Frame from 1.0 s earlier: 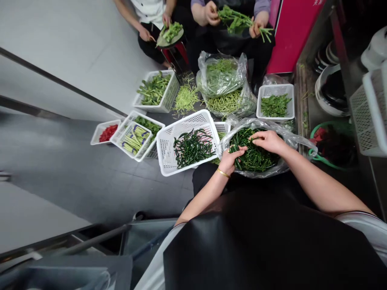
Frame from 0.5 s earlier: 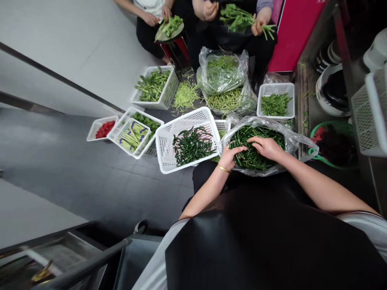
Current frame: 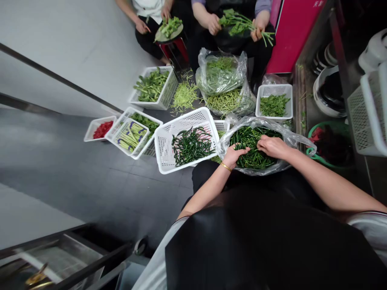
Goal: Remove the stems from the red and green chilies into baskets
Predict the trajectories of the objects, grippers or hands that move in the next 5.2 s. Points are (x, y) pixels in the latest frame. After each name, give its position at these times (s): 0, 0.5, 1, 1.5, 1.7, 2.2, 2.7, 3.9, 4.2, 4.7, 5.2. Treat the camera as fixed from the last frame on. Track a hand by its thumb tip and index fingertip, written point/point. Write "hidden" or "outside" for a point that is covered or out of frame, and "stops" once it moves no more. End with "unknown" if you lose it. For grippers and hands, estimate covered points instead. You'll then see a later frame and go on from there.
handful of green chilies: (237, 151) (237, 151) (241, 147) (236, 156) (241, 159) (239, 155) (184, 145) hidden hidden hidden hidden
green chili: hidden hidden hidden hidden hidden hidden hidden (241, 153) (255, 152) (249, 158) (246, 156)
left hand: (250, 151)/(246, 148) (249, 152)/(247, 149) (255, 151)/(248, 146) (249, 152)/(246, 150) (251, 153)/(248, 151) (254, 158)/(251, 155) (189, 140)/(182, 136) (245, 147)/(244, 148) (256, 153)/(253, 151) (252, 157)/(251, 155) (250, 145)/(250, 152)
right hand: (260, 147)/(260, 148) (263, 146)/(263, 145) (255, 140)/(257, 145) (256, 151)/(262, 156) (248, 158)/(256, 163) (250, 147)/(256, 156) (248, 156)/(248, 152) (264, 140)/(264, 138) (254, 145)/(258, 147) (252, 138)/(252, 133) (254, 158)/(252, 160)

